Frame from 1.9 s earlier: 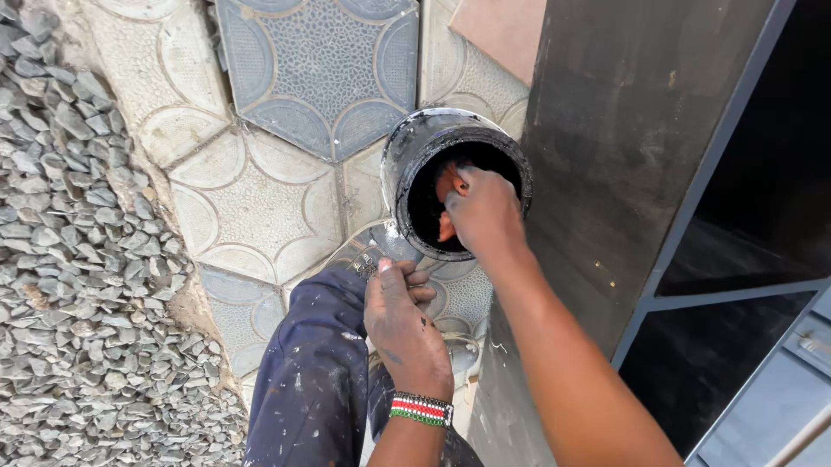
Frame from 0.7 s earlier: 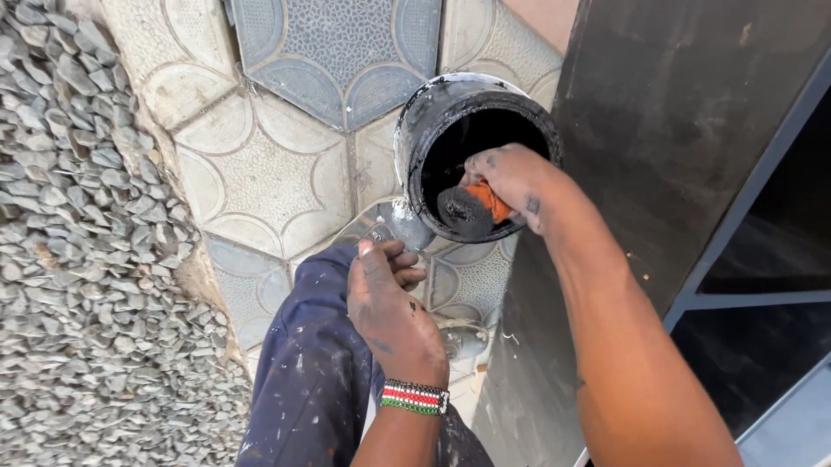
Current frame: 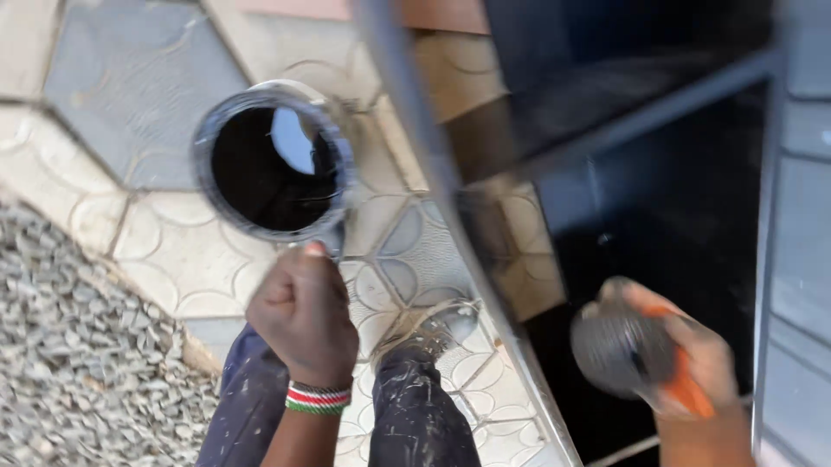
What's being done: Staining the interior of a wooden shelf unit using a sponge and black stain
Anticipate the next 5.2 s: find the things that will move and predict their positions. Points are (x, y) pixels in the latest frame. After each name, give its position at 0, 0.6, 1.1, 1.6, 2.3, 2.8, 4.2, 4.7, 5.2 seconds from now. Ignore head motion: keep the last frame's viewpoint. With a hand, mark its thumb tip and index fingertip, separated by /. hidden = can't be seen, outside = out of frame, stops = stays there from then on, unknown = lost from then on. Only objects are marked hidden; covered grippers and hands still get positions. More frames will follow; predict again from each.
orange sponge with black stain: (634, 350) (509, 255) (474, 190) (464, 190) (448, 270) (463, 235) (519, 228) (516, 322) (572, 434)
left hand: (315, 251)/(328, 304) (775, 412)/(703, 427) unknown
right hand: (650, 324)/(607, 304) (511, 245)/(499, 242) (467, 201)/(459, 189) (460, 198)/(449, 192) (470, 224)/(470, 226) (589, 284)/(596, 305) (528, 218)/(502, 232) (506, 331)/(518, 320) (589, 431)/(567, 417)

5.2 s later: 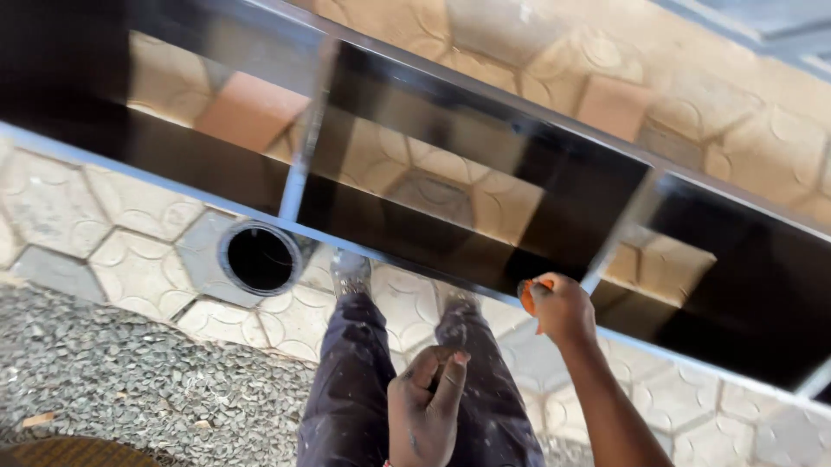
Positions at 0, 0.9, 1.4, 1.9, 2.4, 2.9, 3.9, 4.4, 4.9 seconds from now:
orange sponge with black stain: (528, 296) (396, 297) (268, 252) (298, 241) (300, 257) (285, 245) (278, 276) (278, 283) (401, 301)
left hand: (456, 353)/(465, 362) (216, 352)/(228, 358) (232, 345)/(246, 323) (233, 344)/(246, 326) (238, 345)/(251, 327) (241, 338)/(256, 319) (271, 343)/(277, 326) (271, 336)/(273, 319) (316, 343)/(314, 319)
right hand: (534, 287)/(525, 286) (384, 296)/(396, 281) (271, 259)/(275, 253) (300, 244)/(302, 240) (300, 248)/(295, 246) (288, 249)/(293, 244) (265, 270)/(273, 272) (268, 279)/(268, 278) (380, 283)/(385, 278)

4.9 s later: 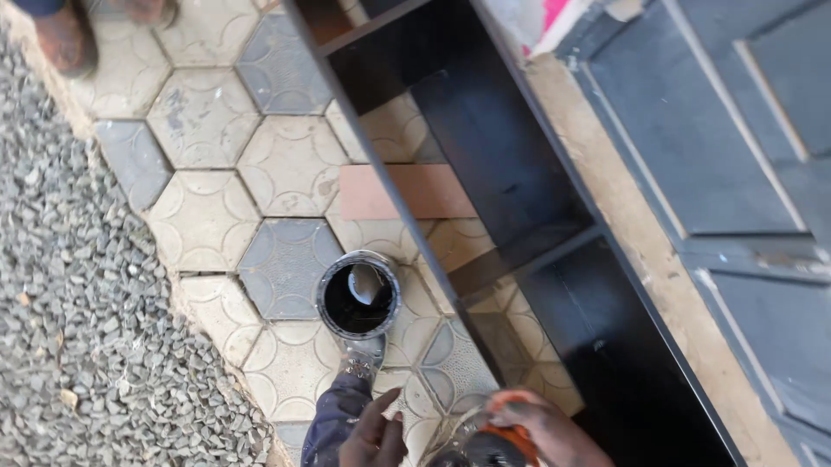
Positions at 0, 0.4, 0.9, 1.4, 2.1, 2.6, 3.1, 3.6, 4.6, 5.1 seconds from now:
orange sponge with black stain: (500, 435) outside outside outside (543, 413) (555, 465) outside outside outside (551, 453)
left hand: (398, 418)/(403, 391) outside/(562, 438) outside/(561, 432) (562, 372)/(558, 370) (554, 340)/(556, 342) (552, 338)/(553, 338) (560, 327)/(560, 329) (555, 322)/(554, 324) stops
right hand: (494, 405)/(488, 400) outside outside outside (544, 431)/(540, 428) (552, 462)/outside outside outside outside (541, 432)/(546, 445)

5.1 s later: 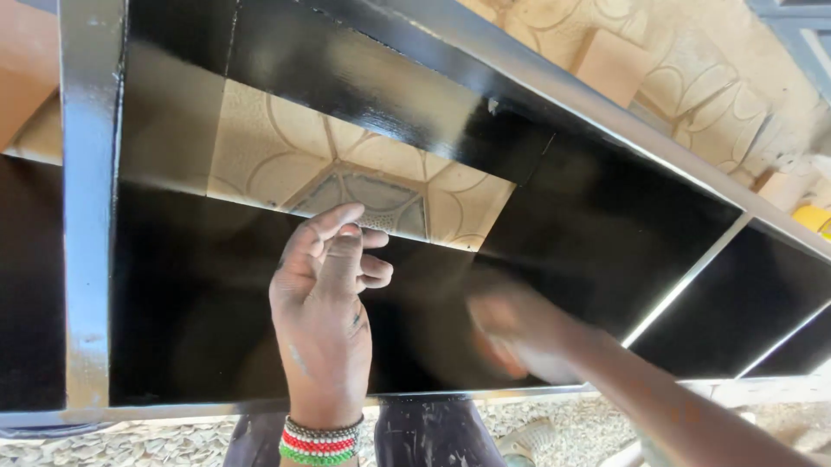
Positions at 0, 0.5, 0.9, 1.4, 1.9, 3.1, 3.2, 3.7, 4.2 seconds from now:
orange sponge with black stain: (496, 344) (437, 264) (603, 449) (79, 430) (590, 401) (147, 289) (135, 302) (129, 356) (89, 409)
left hand: (352, 233)/(368, 217) (346, 265)/(360, 238) outside outside outside outside outside outside outside
right hand: (473, 321)/(487, 336) (438, 261)/(438, 273) (598, 443)/(593, 417) (97, 433)/(105, 425) (599, 398)/(596, 372) (154, 293)/(162, 281) (135, 309)/(143, 289) (123, 350)/(108, 343) (68, 393)/(70, 402)

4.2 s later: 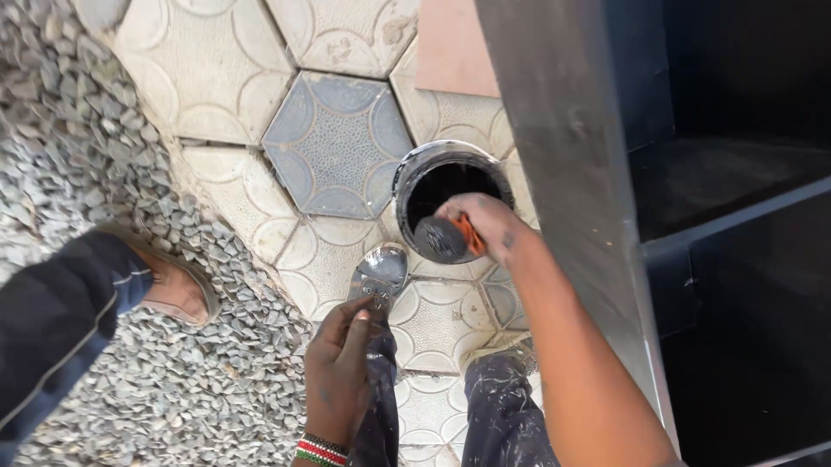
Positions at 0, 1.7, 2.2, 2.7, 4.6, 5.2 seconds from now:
orange sponge with black stain: (449, 237) (637, 345) (609, 302) (607, 278) (579, 236) (610, 243)
right hand: (454, 220)/(445, 225) (637, 329)/(622, 326) (627, 328)/(617, 322) (608, 291)/(603, 294) (578, 249)/(567, 228) (589, 245)/(585, 241)

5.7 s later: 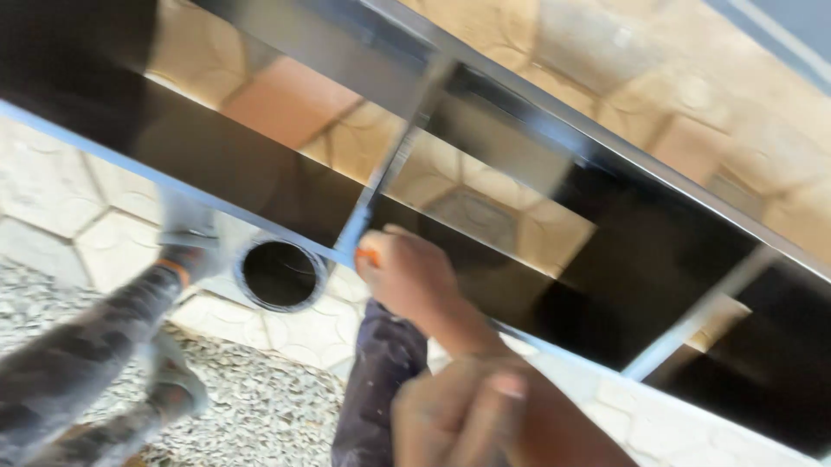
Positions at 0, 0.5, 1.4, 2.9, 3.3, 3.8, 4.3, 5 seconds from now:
orange sponge with black stain: (367, 257) (616, 394) (281, 382) (293, 272) (288, 289) (289, 291) (318, 312) (332, 324)
can of black stain: (280, 272) (280, 272) (280, 272) (280, 272) (280, 272) (280, 272) (280, 272) (340, 295)
left hand: (482, 378)/(505, 377) (517, 464)/(523, 452) (227, 420)/(241, 426) (220, 353)/(250, 327) (222, 347)/(255, 317) (214, 341)/(251, 313) (210, 284)/(225, 272) (281, 289)/(291, 276)
right hand: (369, 260)/(378, 270) (610, 404)/(608, 388) (283, 370)/(288, 380) (291, 266)/(293, 268) (289, 283)/(286, 275) (286, 275)/(289, 278) (316, 306)/(318, 293) (342, 325)/(331, 314)

